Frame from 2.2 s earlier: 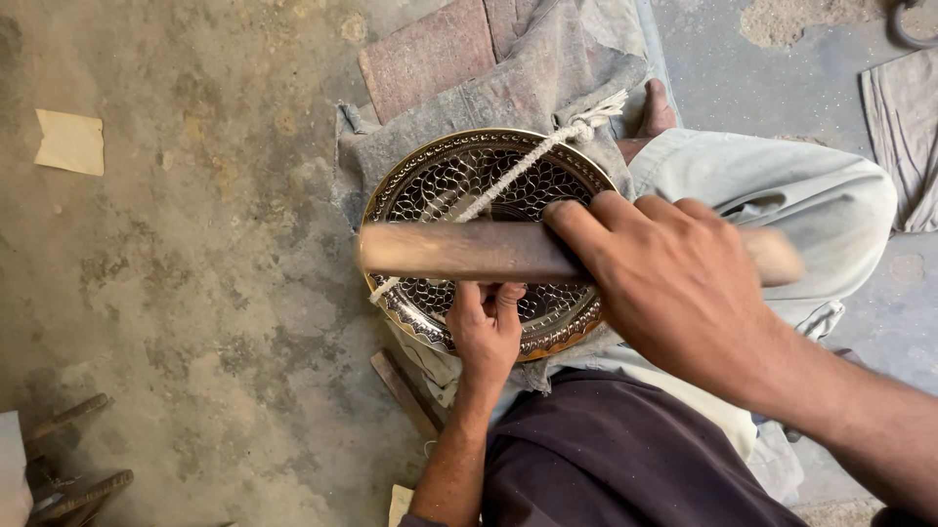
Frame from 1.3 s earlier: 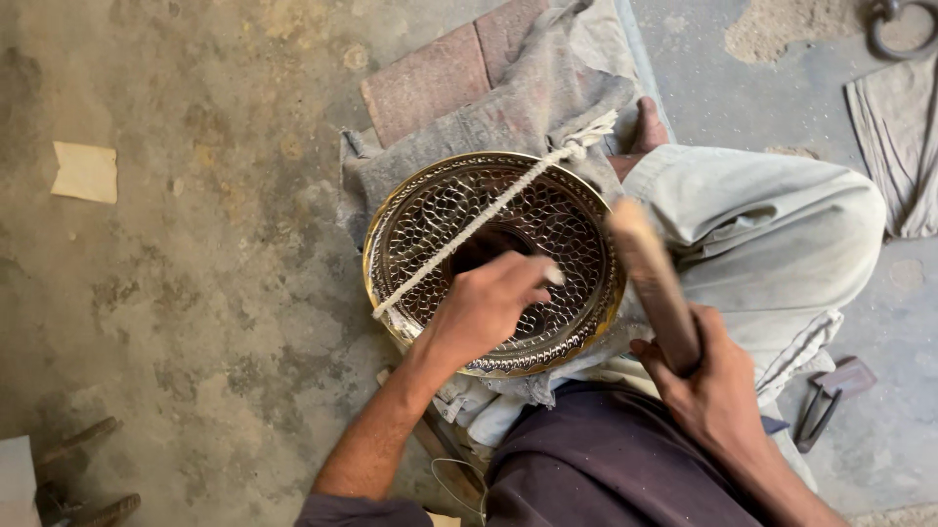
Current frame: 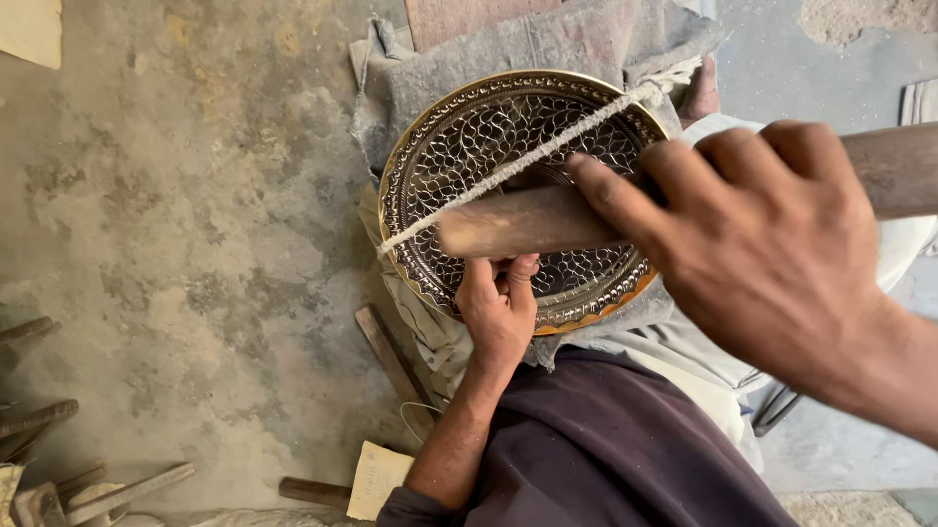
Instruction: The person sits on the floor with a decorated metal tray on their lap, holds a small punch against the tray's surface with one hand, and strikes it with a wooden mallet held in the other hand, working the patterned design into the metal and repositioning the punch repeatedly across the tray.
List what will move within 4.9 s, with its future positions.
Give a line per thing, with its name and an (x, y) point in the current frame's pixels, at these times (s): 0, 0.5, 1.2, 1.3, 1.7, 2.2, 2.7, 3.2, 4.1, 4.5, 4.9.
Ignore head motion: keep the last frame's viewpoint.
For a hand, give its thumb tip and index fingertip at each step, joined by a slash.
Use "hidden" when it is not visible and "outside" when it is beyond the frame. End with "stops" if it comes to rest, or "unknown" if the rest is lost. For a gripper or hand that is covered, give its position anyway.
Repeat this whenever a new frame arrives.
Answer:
wooden mallet stick: (674, 202) (741, 219) (713, 324) (743, 310) (787, 253) (634, 207) (591, 218) (714, 211) (739, 253) (663, 206) (558, 226)
small metal punch: (500, 265) (558, 238) (608, 273) (558, 225) (577, 235) (508, 249) (494, 288) (553, 246) (554, 243) (534, 243) (545, 247)
left hand: (532, 252)/(515, 249) (567, 255)/(561, 232) (572, 264)/(601, 259) (562, 248)/(578, 229) (562, 251)/(576, 225) (531, 254)/(516, 246) (517, 263)/(502, 263) (549, 260)/(558, 234) (550, 260)/(550, 231) (538, 254)/(534, 237) (506, 270)/(492, 268)
right hand: (651, 212)/(589, 149) (745, 249)/(728, 180) (725, 348)/(750, 302) (740, 333)/(768, 287) (740, 297)/(776, 241) (675, 230)/(633, 162) (617, 236)/(542, 168) (723, 260)/(716, 184) (766, 281)/(764, 224) (697, 241)/(668, 181) (592, 241)/(528, 187)

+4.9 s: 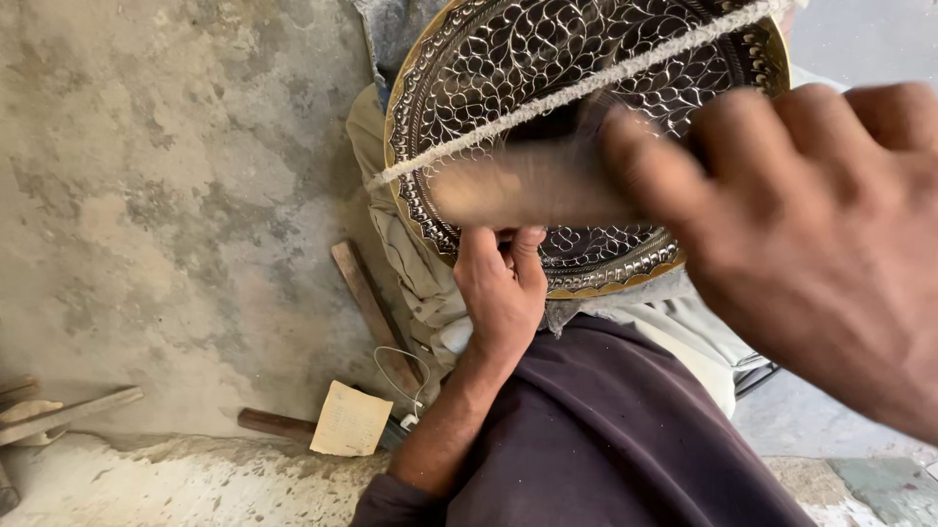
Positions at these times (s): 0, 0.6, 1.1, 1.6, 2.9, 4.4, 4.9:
wooden mallet stick: (645, 179) (652, 162) (777, 250) (769, 288) (607, 196) (737, 322) (720, 190)
small metal punch: (586, 201) (604, 212) (619, 220) (565, 190) hidden (624, 239) (495, 248)
left hand: (534, 224)/(516, 219) (552, 220)/(531, 212) (582, 222)/(615, 202) (577, 215)/(585, 192) (517, 248)/(513, 258) (597, 232)/(616, 224) (530, 238)/(499, 231)
right hand: (682, 204)/(618, 118) (731, 193)/(652, 104) (787, 270)/(813, 212) (784, 313)/(801, 251) (589, 217)/(547, 142) (745, 352)/(774, 299) (744, 224)/(751, 153)

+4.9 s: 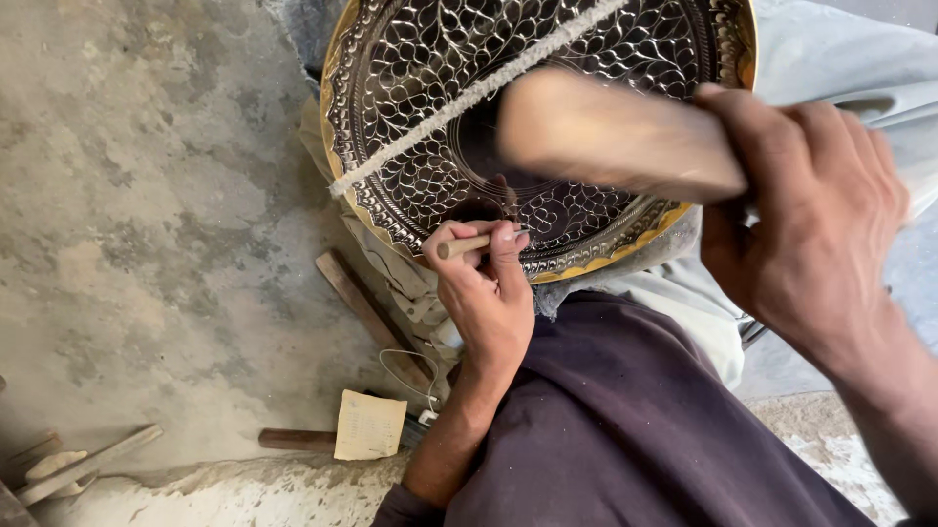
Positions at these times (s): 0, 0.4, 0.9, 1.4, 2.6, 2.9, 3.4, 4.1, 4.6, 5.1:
wooden mallet stick: (696, 151) (652, 174) (754, 135) (744, 285) (731, 197) (687, 160) (677, 148) (776, 265) (813, 221) (701, 157)
small metal punch: (472, 244) (505, 223) (550, 194) (625, 236) (507, 202) (489, 223) (526, 209) (625, 203) (627, 211) (508, 210)
left hand: (506, 229)/(473, 226) (509, 234)/(496, 243) (568, 217)/(554, 187) (585, 231)/(618, 225) (547, 209)/(523, 198) (529, 220)/(503, 215) (550, 216)/(528, 207) (602, 222)/(631, 192) (586, 219)/(619, 204) (546, 212)/(523, 202)
right hand: (727, 183)/(723, 107) (600, 197)/(524, 109) (783, 189)/(751, 117) (740, 303)/(769, 257) (791, 234)/(765, 151) (760, 171)/(699, 84) (749, 151)/(684, 70) (787, 298)/(812, 241) (758, 260)/(797, 208) (785, 170)/(732, 93)

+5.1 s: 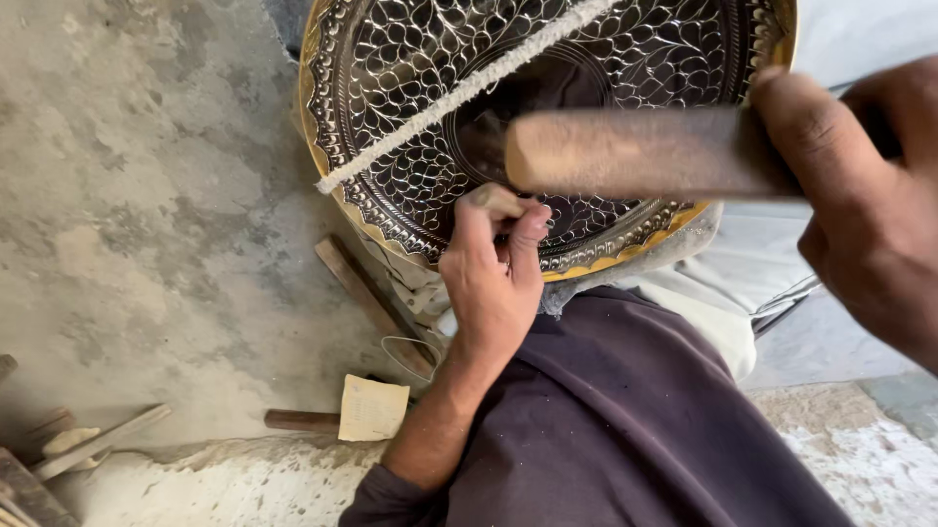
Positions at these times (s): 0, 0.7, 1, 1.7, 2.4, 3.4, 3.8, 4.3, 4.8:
wooden mallet stick: (725, 154) (756, 146) (845, 208) (886, 234) (667, 140) (756, 106) (888, 151) (913, 199) hidden
small metal punch: (509, 206) (558, 193) (636, 194) (654, 199) (525, 205) (562, 182) (631, 186) (647, 183) (566, 188)
left hand: (550, 209)/(525, 198) (582, 206)/(562, 186) (599, 207)/(627, 189) (611, 214)/(644, 181) (550, 207)/(532, 205) (583, 206)/(565, 185) (593, 200)/(623, 177) (612, 194)/(645, 164) (585, 193)/(576, 166)
right hand: (820, 170)/(766, 82) (852, 166)/(790, 104) (827, 261)/(858, 199) (823, 253)/(838, 203) (780, 140)/(720, 81) (812, 113)/(786, 70) (831, 201)/(828, 171) (863, 202)/(858, 180) unknown

